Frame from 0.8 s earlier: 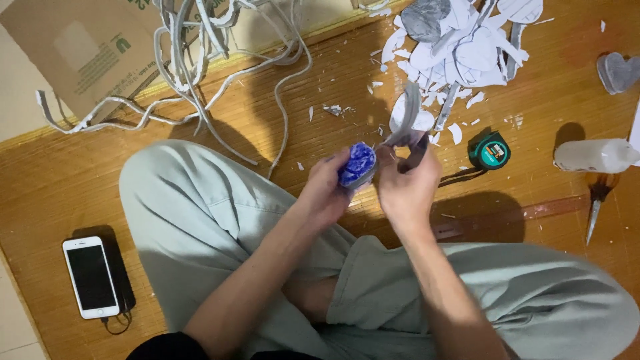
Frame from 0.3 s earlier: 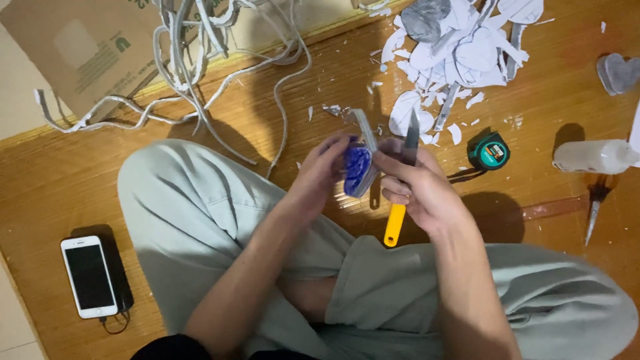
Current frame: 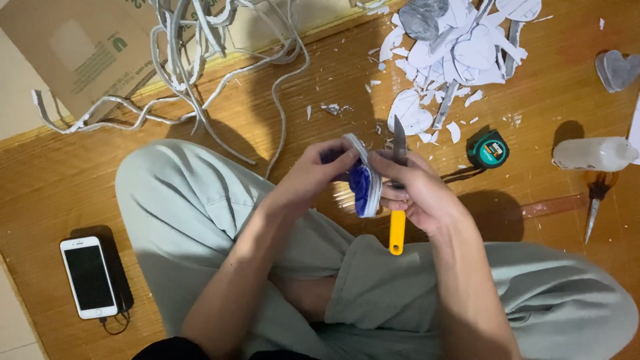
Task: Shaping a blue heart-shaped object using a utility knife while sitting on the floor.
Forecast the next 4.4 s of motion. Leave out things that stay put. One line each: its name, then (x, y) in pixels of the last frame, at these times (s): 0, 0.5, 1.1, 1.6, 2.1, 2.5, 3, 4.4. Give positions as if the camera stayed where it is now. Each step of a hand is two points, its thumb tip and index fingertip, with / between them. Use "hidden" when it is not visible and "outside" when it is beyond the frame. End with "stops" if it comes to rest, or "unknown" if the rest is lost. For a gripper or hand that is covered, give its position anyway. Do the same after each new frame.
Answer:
blue heart-shaped piece: (361, 186) (368, 182) (362, 171) (360, 167) (362, 163) (352, 162) (341, 157) (373, 161)
yellow-handled utility knife: (398, 186) (400, 175) (401, 177) (395, 177) (406, 168) (398, 171) (387, 174) (436, 145)
flat gray strip: (370, 170) (378, 144) (378, 144) (379, 129) (390, 122) (384, 119) (352, 128) (515, 91)
left hand: (361, 152)/(359, 159) (367, 155)/(370, 160) (359, 149)/(365, 152) (352, 144)/(360, 147) (350, 153)/(357, 156) (342, 150)/(347, 154) (337, 154)/(342, 158) (358, 162)/(366, 160)
right hand: (375, 163)/(369, 162) (380, 145)/(380, 146) (389, 136)/(387, 146) (375, 145)/(383, 142) (386, 131)/(385, 143) (369, 155)/(370, 148) (355, 153)/(355, 142) (406, 125)/(411, 122)

